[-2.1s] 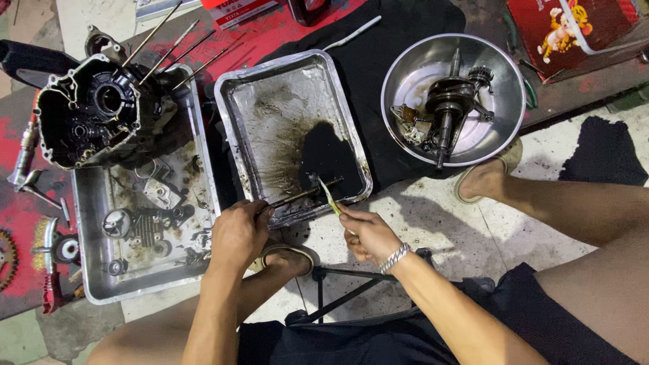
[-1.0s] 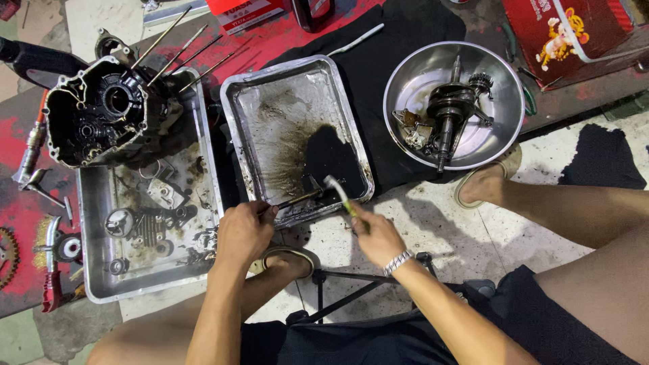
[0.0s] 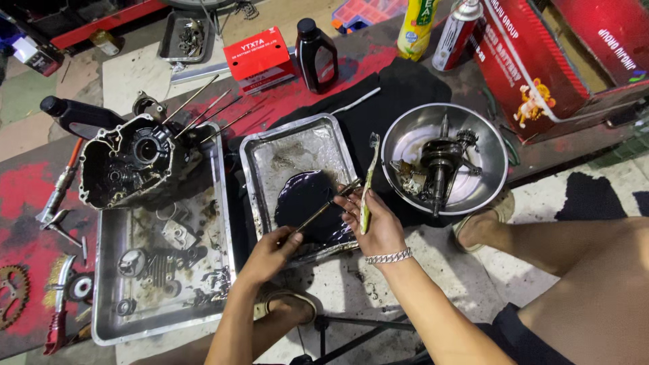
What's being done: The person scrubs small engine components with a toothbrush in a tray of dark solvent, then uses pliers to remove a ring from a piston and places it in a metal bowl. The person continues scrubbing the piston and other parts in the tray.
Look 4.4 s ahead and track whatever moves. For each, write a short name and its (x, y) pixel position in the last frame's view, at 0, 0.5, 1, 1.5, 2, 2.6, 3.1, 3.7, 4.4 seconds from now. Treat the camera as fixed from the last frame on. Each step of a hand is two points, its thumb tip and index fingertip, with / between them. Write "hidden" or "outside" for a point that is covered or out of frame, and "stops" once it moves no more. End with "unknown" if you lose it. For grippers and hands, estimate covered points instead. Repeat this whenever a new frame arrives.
green and white toothbrush: (367, 185) (324, 183) (351, 196) (333, 215) (302, 218) (294, 206) (302, 218) (309, 201) (315, 212)
long dark metal shaft: (322, 209) (296, 201) (275, 202) (270, 196) (268, 193) (268, 190) (270, 194) (276, 192) (276, 195)
left hand: (298, 237)/(295, 231) (291, 208)/(282, 194) (277, 202)/(271, 189) (271, 197)/(265, 188) (266, 189)/(262, 185) (266, 191)/(263, 185) (267, 192)/(263, 183) (268, 196)/(267, 186) (263, 198)/(264, 186)
right hand: (369, 193)/(356, 193) (327, 196)/(312, 197) (349, 209)/(349, 208) (341, 235)/(340, 209) (313, 241)/(313, 218) (308, 234)/(302, 204) (317, 249)/(310, 216) (321, 225)/(318, 200) (325, 226)/(320, 213)

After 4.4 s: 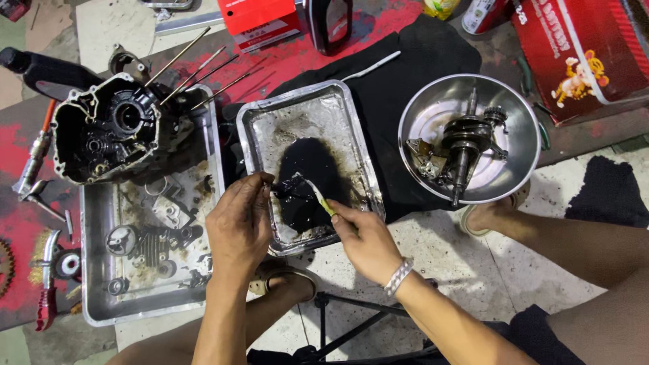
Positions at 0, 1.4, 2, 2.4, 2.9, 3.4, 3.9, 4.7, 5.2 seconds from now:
green and white toothbrush: (322, 202) (308, 194) (317, 208) (317, 207) (312, 228) (309, 203) (314, 218) (321, 224) (310, 210)
left hand: (263, 191)/(264, 176) (270, 186)/(265, 174) (273, 187)/(270, 173) (274, 186)/(274, 170) (268, 184)/(264, 169) (269, 181)/(267, 170) (273, 190)/(273, 176) (284, 189)/(274, 181) (284, 186)/(267, 195)
right hand: (334, 219)/(328, 202) (325, 225)/(317, 192) (331, 233)/(321, 203) (332, 234)/(325, 205) (329, 257)/(324, 223) (324, 237)/(321, 207) (325, 241)/(317, 211) (335, 255)/(330, 221) (328, 248)/(324, 210)

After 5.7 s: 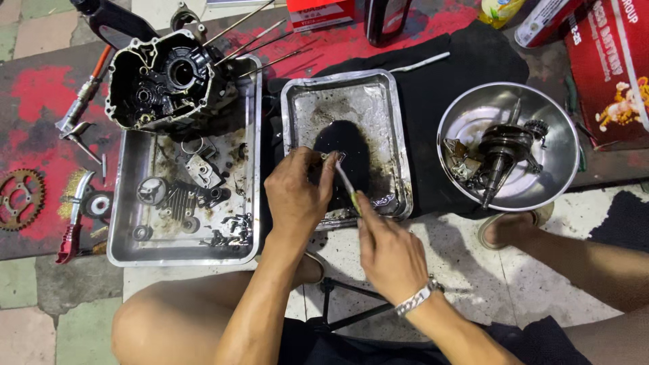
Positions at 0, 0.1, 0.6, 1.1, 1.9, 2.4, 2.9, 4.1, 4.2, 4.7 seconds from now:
green and white toothbrush: (351, 192) (359, 174) (378, 211) (381, 210) (380, 212) (378, 208) hidden (371, 208) (372, 209) (376, 198)
long dark metal shaft: (327, 158) (327, 158) (312, 156) (317, 151) (332, 164) (326, 157) (478, 114) (482, 144) stops
black hinged lever assembly: (209, 196) (209, 196) (209, 196) (209, 196) (209, 196) (209, 196) (209, 196) (220, 191) (220, 191) (251, 172)
left hand: (333, 154)/(317, 161) (336, 157)/(321, 160) (307, 148)/(294, 158) (253, 144)/(257, 145) (253, 148)/(260, 142) (275, 144)/(272, 146) (418, 130)/(416, 130) (220, 193)/(223, 194) (219, 194)/(223, 195) (247, 178)/(251, 177)
right hand: (364, 221)/(361, 187) (370, 209)/(368, 179) (383, 227)/(383, 205) (387, 228)/(386, 207) (386, 229)/(386, 209) (383, 226)/(384, 207) (383, 228)/(385, 224) (377, 225)/(378, 207) (378, 224)/(379, 207) (379, 217)/(380, 212)

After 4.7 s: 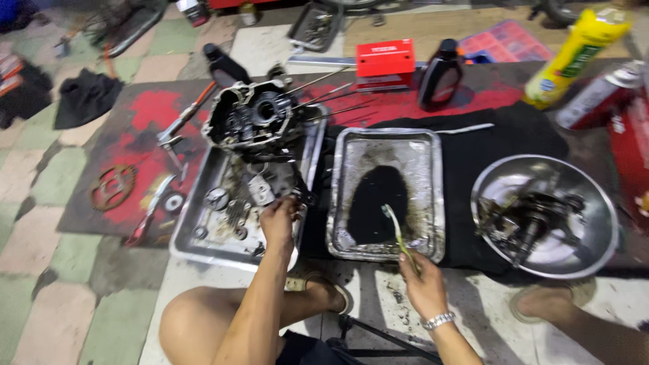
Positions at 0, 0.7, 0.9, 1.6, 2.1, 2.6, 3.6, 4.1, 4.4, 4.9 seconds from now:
green and white toothbrush: (401, 240) (430, 237) (439, 229) (452, 228) (444, 227) (440, 229) (454, 232) (421, 245) (406, 230) (377, 239)
black hinged lever assembly: (297, 193) (379, 239) (380, 236) (376, 239) (374, 244) (372, 246) (390, 232) (394, 246) (369, 204) (370, 204)
left hand: (291, 198)/(294, 198) (368, 217)/(386, 225) (376, 223)/(384, 218) (344, 198)/(343, 202) (354, 209)/(353, 210) (353, 209)/(352, 209) (343, 198)/(337, 198) (390, 257)/(387, 235) (365, 244)/(367, 221) (362, 238)/(356, 226)
right hand: (400, 257)/(402, 254) (404, 251)/(411, 257) (407, 252)/(412, 256) (417, 250)/(427, 249) (410, 253)/(423, 255) (408, 256)/(422, 258) (418, 248)/(422, 251) (395, 248)/(397, 255) (407, 244)/(415, 250) (386, 255)/(389, 256)

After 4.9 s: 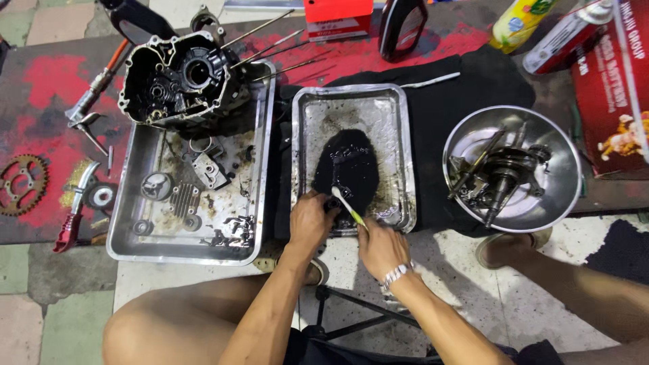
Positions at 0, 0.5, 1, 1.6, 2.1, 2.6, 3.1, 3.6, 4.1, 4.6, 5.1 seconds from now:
green and white toothbrush: (352, 211) (365, 206) (371, 203) (365, 198) (359, 201) (374, 204) (372, 203) (379, 195) (367, 204) stops
black hinged lever assembly: (340, 174) (343, 177) (356, 184) stops
left hand: (335, 212)/(328, 200) (326, 205)/(323, 191) (332, 198)/(327, 186) (334, 199)/(328, 195) (328, 195)/(326, 198) (327, 195)/(324, 198) (331, 196)/(327, 199) (329, 199)/(327, 196) (331, 201)/(329, 201) stops
right hand: (362, 227)/(365, 227) (379, 217)/(381, 211) (383, 218)/(387, 211) (379, 209)/(379, 204) (376, 214)/(380, 210) (387, 214)/(389, 212) (382, 219)/(387, 214) (387, 210)/(393, 212) (384, 217)/(388, 211) (383, 224)/(385, 220) (381, 226)/(385, 218)

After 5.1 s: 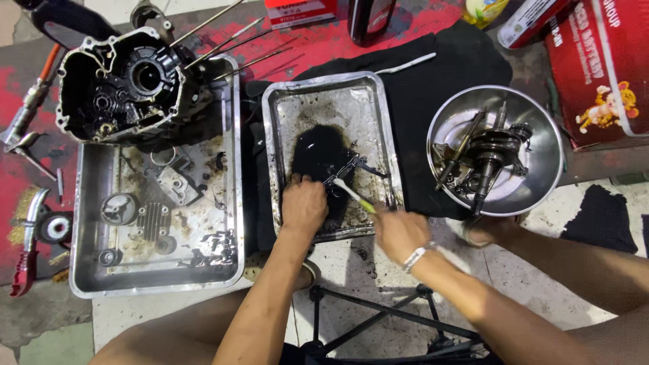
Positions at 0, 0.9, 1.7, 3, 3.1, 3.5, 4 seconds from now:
green and white toothbrush: (360, 200) (367, 188) (339, 205) (348, 196) (352, 205) (368, 201) (350, 170)
black hinged lever assembly: (345, 170) (345, 177) (315, 166) (330, 154) (328, 159) (326, 162) (327, 178)
left hand: (322, 196)/(316, 196) (323, 195)/(317, 197) (324, 194)/(314, 193) (323, 195)/(315, 177) (320, 196)/(312, 174) (332, 196)/(320, 179) (327, 195)/(322, 185)
right hand: (373, 218)/(375, 209) (384, 201)/(389, 195) (349, 227)/(353, 223) (361, 218)/(359, 197) (365, 225)/(366, 205) (375, 219)/(382, 210) (337, 193)/(337, 193)

